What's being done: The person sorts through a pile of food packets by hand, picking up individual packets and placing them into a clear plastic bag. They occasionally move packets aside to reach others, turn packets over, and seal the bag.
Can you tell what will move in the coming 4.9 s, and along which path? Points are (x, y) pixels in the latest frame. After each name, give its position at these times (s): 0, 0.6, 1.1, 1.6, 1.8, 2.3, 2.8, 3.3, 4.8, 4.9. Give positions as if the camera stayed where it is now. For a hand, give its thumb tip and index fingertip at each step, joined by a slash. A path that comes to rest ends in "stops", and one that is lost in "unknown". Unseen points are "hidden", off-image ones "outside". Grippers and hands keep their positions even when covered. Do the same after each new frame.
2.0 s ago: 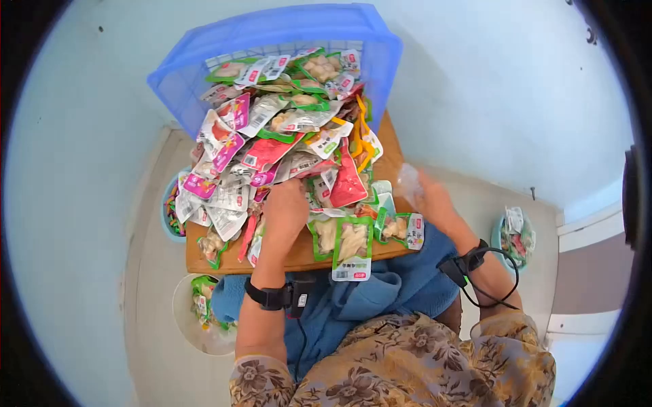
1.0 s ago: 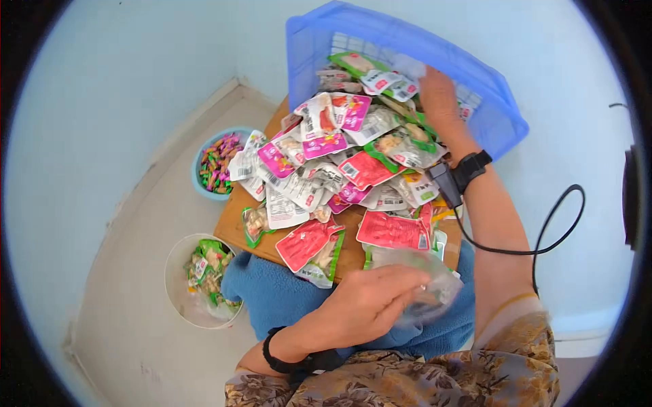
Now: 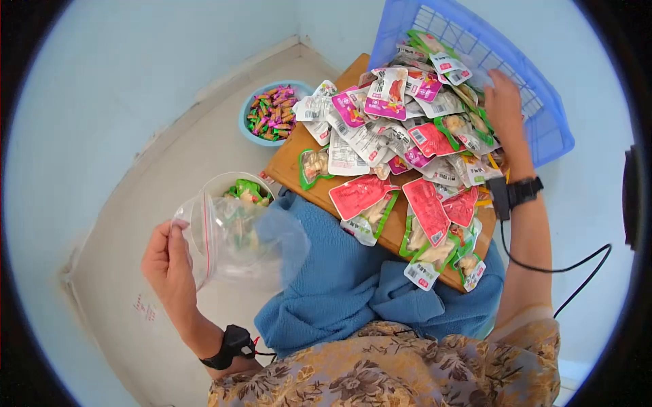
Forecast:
clear plastic zip bag: (242, 242) (215, 233) (283, 253) (316, 250) (323, 248) (341, 250) (347, 252) (363, 243) (394, 241) (397, 241)
green-edged packet of pale food: (371, 217) (371, 217) (371, 217) (383, 217) (405, 243) (416, 255) (419, 265) (430, 274) (374, 231) (377, 232)
left hand: (174, 228)/(184, 226) (172, 225)/(175, 214) (256, 243)/(259, 238) (295, 245)/(295, 240) (311, 243)/(308, 235) (346, 243)/(344, 239) (366, 245)/(363, 238) (394, 245)/(395, 232) (414, 244)/(414, 233) (415, 246)/(415, 234)
right hand: (487, 85)/(487, 73) (426, 230)/(430, 217) (372, 255)/(369, 236) (375, 251)/(378, 236) (406, 270)/(407, 260) (444, 265)/(437, 253) (433, 270)/(430, 257) (453, 283)/(456, 271) (423, 280)/(416, 280) (433, 290)/(423, 294)

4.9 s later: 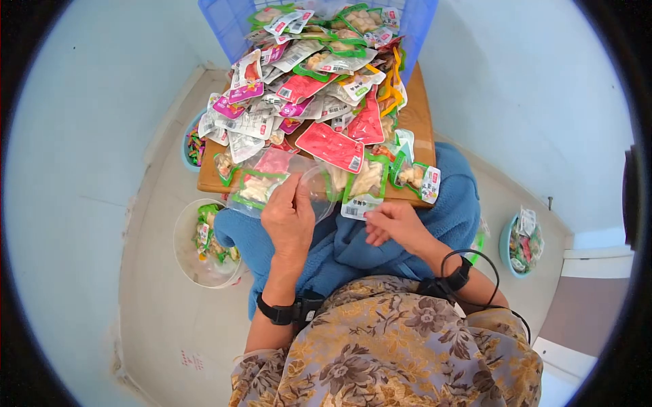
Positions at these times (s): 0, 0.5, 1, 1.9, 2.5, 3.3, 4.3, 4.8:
clear plastic zip bag: (282, 186) (284, 188) (281, 189) (265, 191) (260, 186) (265, 186) (277, 192) (274, 193)
green-edged packet of pale food: (260, 188) (262, 191) (260, 191) (243, 192) hidden hidden hidden hidden
green-edged packet of pale food: (366, 185) (375, 189) (388, 191) (283, 195) (257, 180) (253, 180) (264, 187) (259, 187)
green-edged packet of pale food: (337, 177) (337, 177) (337, 177) (337, 177) (337, 177) (337, 177) (370, 185) (370, 198)
left hand: (302, 182)/(297, 173) (306, 190)/(298, 178) (302, 194)/(295, 182) (305, 193)/(301, 182) (302, 192)/(299, 182) (288, 189)/(285, 181) stops
right hand: (369, 215)/(366, 223) (386, 209)/(386, 215) (402, 201)/(402, 198) (319, 191)/(307, 179) (287, 168)/(273, 166) (329, 191)/(324, 196) (391, 174)/(392, 171) (398, 184)/(391, 177)

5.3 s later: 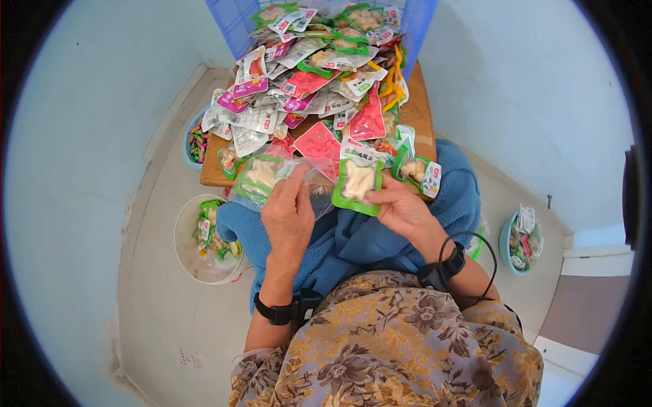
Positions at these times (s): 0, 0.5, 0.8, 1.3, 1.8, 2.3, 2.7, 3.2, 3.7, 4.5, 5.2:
green-edged packet of pale food: (359, 178) (333, 165) (333, 168) (341, 190) (342, 196) (333, 196) (295, 176) (279, 167) (275, 163) (280, 158) (271, 167)
left hand: (304, 184)/(304, 165) (302, 189)/(305, 177) (309, 185)/(304, 181) (305, 187)/(301, 189) (303, 187)/(301, 185) (304, 189)/(305, 173) (309, 195)/(311, 179) (309, 192)/(312, 180) (306, 192)/(311, 179) (306, 195)/(306, 173) (310, 207)/(311, 189)
right hand: (369, 190)/(358, 169) (342, 178)/(335, 157) (337, 181)/(330, 160) (351, 177)/(347, 174) (350, 189)/(343, 188) (348, 194)/(333, 184) (319, 182)/(306, 174) (296, 176)/(280, 170) (295, 169)/(287, 171) (393, 152)/(388, 147) (382, 148)/(380, 142)

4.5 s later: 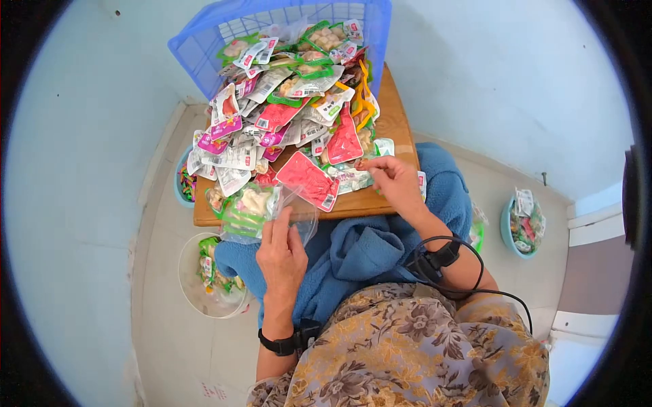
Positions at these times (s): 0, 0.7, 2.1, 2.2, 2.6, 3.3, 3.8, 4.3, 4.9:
clear plastic zip bag: (265, 214) (262, 216) (259, 214) (257, 213) (255, 211) (258, 213) (259, 212) (256, 213) (249, 217)
green-edged packet of pale food: hidden hidden hidden hidden hidden (302, 132) (309, 136) (340, 156) (350, 221)
left hand: (291, 228)/(288, 208) (299, 237)/(297, 220) (295, 234)/(293, 220) (296, 235)/(294, 221) (294, 234)/(289, 220) (287, 228)/(284, 223) (288, 225)/(286, 222) (286, 222)/(282, 218) (284, 220)/(279, 216)
right hand: (371, 171)/(367, 166) (361, 168)/(358, 162) (296, 104)/(292, 91) (279, 89)/(278, 84) (266, 78)/(264, 74) (331, 135)/(322, 132) (329, 144)/(326, 131) (359, 155)/(354, 134) (365, 204)/(359, 195)

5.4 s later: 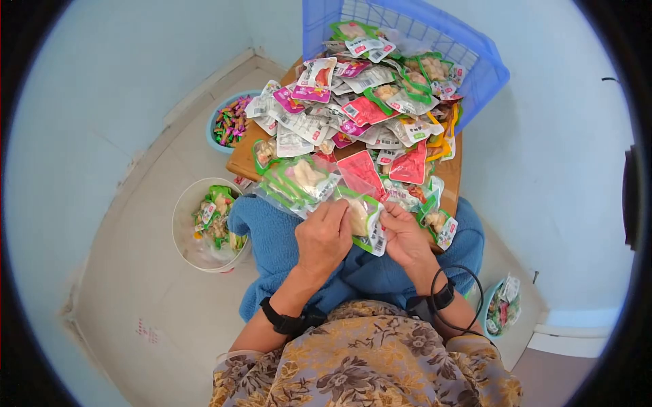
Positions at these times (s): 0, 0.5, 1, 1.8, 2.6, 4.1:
clear plastic zip bag: (308, 188) (309, 188) (308, 188) (317, 188) (325, 201) (428, 202)
green-edged packet of pale food: (312, 178) (311, 172) (309, 173) (326, 179) (329, 181) hidden
green-edged packet of pale food: (362, 220) (302, 196) (292, 196) (286, 193) (300, 195) hidden
left hand: (345, 210)/(346, 204) (348, 213)/(350, 205) (350, 213)/(350, 207) (353, 216)/(354, 208) (325, 240)/(344, 215) (367, 176)/(371, 184)
right hand: (382, 212)/(380, 202) (333, 189)/(325, 185) (315, 198)/(318, 193) (324, 213)/(329, 211) (369, 191)/(376, 191) (469, 179)/(464, 182)

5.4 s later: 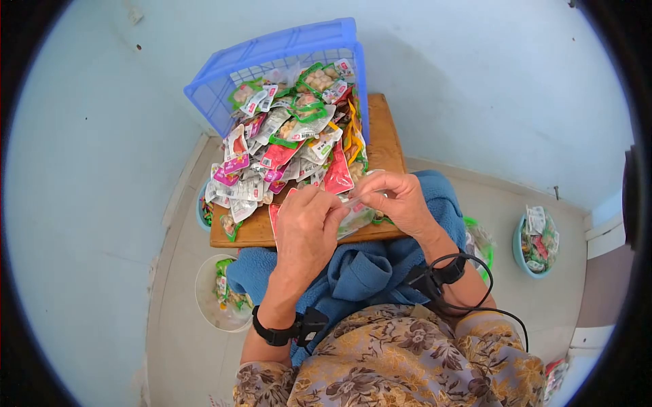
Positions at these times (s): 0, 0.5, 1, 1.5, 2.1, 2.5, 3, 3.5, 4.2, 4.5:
clear plastic zip bag: (351, 214) (351, 218) (340, 214) (342, 209) (341, 218) (344, 228) (337, 235) (504, 174) (463, 276) (458, 278)
left hand: (340, 208)/(334, 206) (341, 213)/(335, 212) (298, 221)/(289, 223) (299, 215)/(295, 215) (328, 229)/(335, 233) (318, 223)/(327, 235) (303, 225)/(315, 231) (315, 234)/(300, 210) (317, 225)/(310, 202) (315, 226)/(311, 201)
right hand: (362, 198)/(359, 196) (358, 201)/(351, 199) (364, 185)/(355, 190) (371, 180)/(363, 195) (373, 190)/(369, 199) (365, 224)/(366, 191) (361, 241)/(361, 237) (514, 183)/(510, 179) (471, 279)/(473, 278) (459, 279)/(461, 277)

